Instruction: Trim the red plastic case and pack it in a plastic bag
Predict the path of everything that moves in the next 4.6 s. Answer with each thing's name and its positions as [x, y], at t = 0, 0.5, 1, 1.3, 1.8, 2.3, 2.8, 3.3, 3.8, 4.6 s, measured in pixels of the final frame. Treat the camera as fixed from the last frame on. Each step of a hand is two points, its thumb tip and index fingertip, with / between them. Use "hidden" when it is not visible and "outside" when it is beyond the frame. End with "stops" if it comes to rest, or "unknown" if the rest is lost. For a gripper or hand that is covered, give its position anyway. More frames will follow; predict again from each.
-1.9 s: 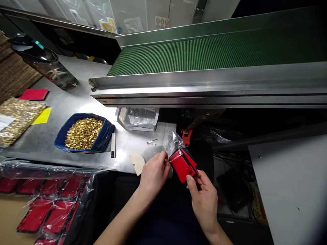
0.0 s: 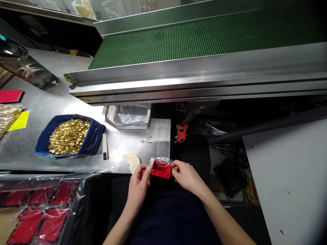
red plastic case: [161, 169] [162, 170] [163, 169] [162, 165] [162, 161] [162, 163] [162, 159] [163, 159] [165, 163] [158, 203]
clear plastic bag: [160, 163] [161, 163] [160, 161] [160, 159] [160, 156] [156, 159] [160, 155] [161, 155] [164, 160] [155, 192]
left hand: [151, 167]/[150, 171] [149, 171]/[148, 176] [151, 169]/[151, 176] [157, 171]/[153, 175] [157, 166]/[153, 177] [157, 165]/[152, 176] [157, 161]/[154, 173] [157, 161]/[153, 173] [152, 166]/[146, 177] [145, 210]/[151, 181]
right hand: [174, 169]/[170, 172] [178, 166]/[178, 171] [171, 164]/[169, 165] [169, 157]/[166, 159] [173, 149]/[171, 150] [164, 156]/[160, 150] [177, 150]/[167, 153] [175, 153]/[171, 153] [185, 165]/[182, 168] [157, 171]/[159, 171]

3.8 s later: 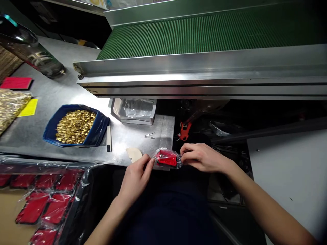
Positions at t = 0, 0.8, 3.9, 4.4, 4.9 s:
red plastic case: [167, 159] [160, 197] hidden hidden hidden
clear plastic bag: [167, 156] [157, 186] hidden hidden hidden
left hand: [155, 161]/[148, 171] [148, 202]/[154, 175] [33, 154]/[42, 153] [72, 122]/[68, 124] [92, 146]/[100, 141]
right hand: [187, 162]/[184, 165] [160, 166]/[162, 167] unknown

